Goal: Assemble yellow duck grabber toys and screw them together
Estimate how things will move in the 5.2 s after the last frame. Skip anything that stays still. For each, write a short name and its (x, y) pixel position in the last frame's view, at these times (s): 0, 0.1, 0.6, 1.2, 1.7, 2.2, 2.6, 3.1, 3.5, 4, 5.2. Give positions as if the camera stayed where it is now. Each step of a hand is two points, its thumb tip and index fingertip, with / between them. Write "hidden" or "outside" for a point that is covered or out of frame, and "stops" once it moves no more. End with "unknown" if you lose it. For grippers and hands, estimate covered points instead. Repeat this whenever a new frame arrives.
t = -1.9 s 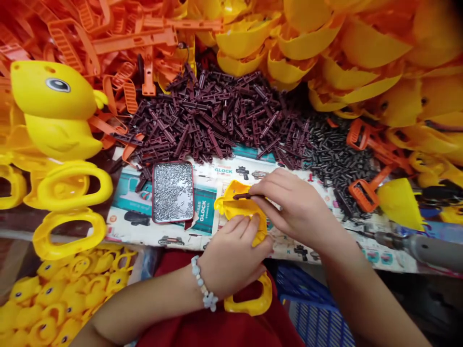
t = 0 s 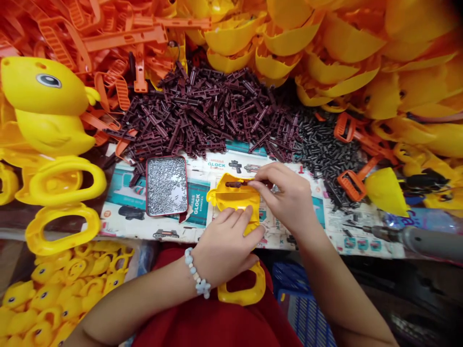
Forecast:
yellow duck shell half: (239, 205) (239, 205) (237, 205) (235, 203) (241, 240) (241, 240) (241, 240) (241, 240) (239, 235) (241, 241) (239, 246)
maroon plastic link: (250, 182) (249, 182) (235, 184) (230, 186) (246, 185) (246, 185) (246, 185) (248, 185) (249, 185) (248, 187) (243, 193)
orange trigger lever: hidden hidden hidden hidden hidden hidden (275, 244) (279, 265) (266, 244) (269, 247) (250, 256)
left hand: (254, 253)/(259, 230) (253, 254)/(259, 230) (256, 256)/(260, 228) (263, 263)/(258, 238) outside outside (229, 250)/(218, 255) (248, 222)/(249, 188) (241, 196)/(253, 176) (233, 198)/(256, 180) (245, 194)/(249, 189)
right hand: (253, 179)/(254, 185) (253, 181)/(253, 187) (247, 184)/(243, 183) (231, 191)/(227, 188) (274, 157)/(265, 156) (276, 155)/(264, 157) (336, 281)/(304, 196) (286, 271)/(253, 240) (268, 255)/(258, 227) (267, 249)/(256, 221) (311, 157)/(304, 156)

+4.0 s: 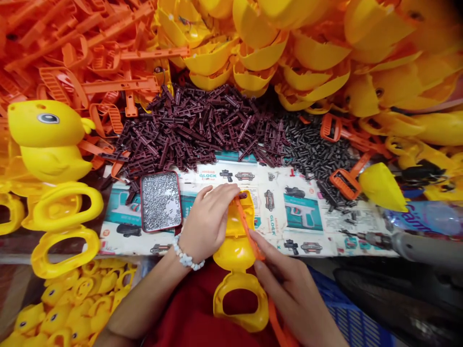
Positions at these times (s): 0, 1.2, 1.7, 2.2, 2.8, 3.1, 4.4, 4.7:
yellow duck shell half: (236, 251) (236, 255) (240, 254) (244, 256) (248, 252) (239, 242) (226, 213) (227, 204)
maroon plastic link: hidden hidden hidden hidden hidden hidden (278, 211) (269, 196)
maroon plastic link: (241, 196) (237, 201) (242, 200) hidden hidden hidden (269, 217) (271, 207)
orange trigger lever: (260, 256) (243, 266) (246, 267) (256, 268) (267, 288) hidden (209, 228) (212, 220)
small black spring: hidden (302, 159) (259, 219) (247, 217) (233, 214) hidden hidden hidden
left hand: (223, 210)/(243, 190) (236, 204)/(240, 198) (237, 204)/(240, 198) (232, 210)/(237, 199) (228, 222)/(231, 214) (228, 224)/(232, 214) (181, 230)/(181, 215) (166, 219)/(182, 207)
right hand: (258, 258)/(247, 231) (299, 161)/(293, 161) (262, 212)/(262, 213) (244, 224)/(240, 226) (240, 217)/(238, 221) (239, 218)/(233, 215) unknown

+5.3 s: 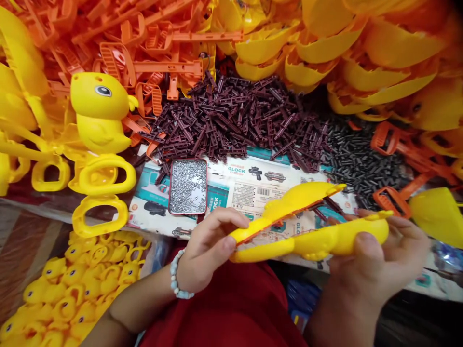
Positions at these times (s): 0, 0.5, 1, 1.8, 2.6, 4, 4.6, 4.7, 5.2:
yellow duck shell half: (281, 209) (279, 214) (281, 214) (295, 187) (283, 191) (278, 214) (275, 215) (276, 216) (280, 220)
orange trigger lever: (259, 230) (268, 242) (267, 241) (257, 240) (313, 254) (338, 236) (337, 237) (337, 241) hidden
yellow duck shell half: (317, 243) (307, 243) (303, 239) (329, 199) (277, 215) (269, 238) (265, 238) (265, 239) (278, 246)
left hand: (233, 241)/(245, 229) (239, 252)/(254, 242) (251, 262)/(252, 241) (248, 238)/(243, 224) (233, 219)/(241, 194) (235, 233)/(253, 205) (238, 248)/(250, 193) (243, 254)/(253, 196) (272, 269)/(260, 200)
right hand: (354, 235)/(390, 222) (339, 231)/(367, 216) (335, 229)/(366, 216) (267, 235)/(261, 221) (333, 211)/(321, 232) (245, 254)/(262, 209) (243, 252)/(256, 209) (242, 251)/(257, 210) (294, 224)/(282, 214)

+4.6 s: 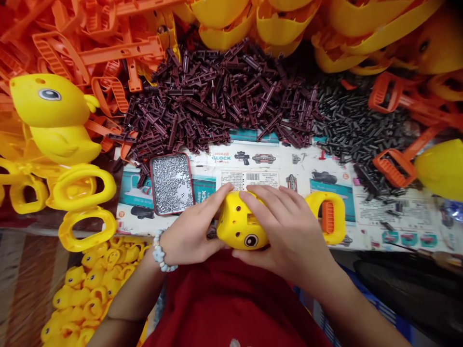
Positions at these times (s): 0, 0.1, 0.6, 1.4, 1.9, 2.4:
yellow duck shell half: (262, 202) (262, 203) (261, 210) (265, 208) (270, 202) (220, 163)
orange trigger lever: (327, 217) (326, 222) hidden hidden hidden (220, 12)
yellow duck shell half: (253, 227) (253, 229) (259, 239) (263, 235) (267, 227) (205, 172)
left hand: (228, 241)/(231, 184) (233, 247)/(234, 186) (253, 265)/(238, 191) (260, 252)/(250, 196) (254, 235)/(246, 194) (176, 194)/(211, 178)
right hand: (236, 243)/(240, 199) (233, 243)/(241, 200) (276, 212)/(265, 202) (278, 216)/(272, 201) (295, 202)/(279, 205) (236, 245)/(240, 247)

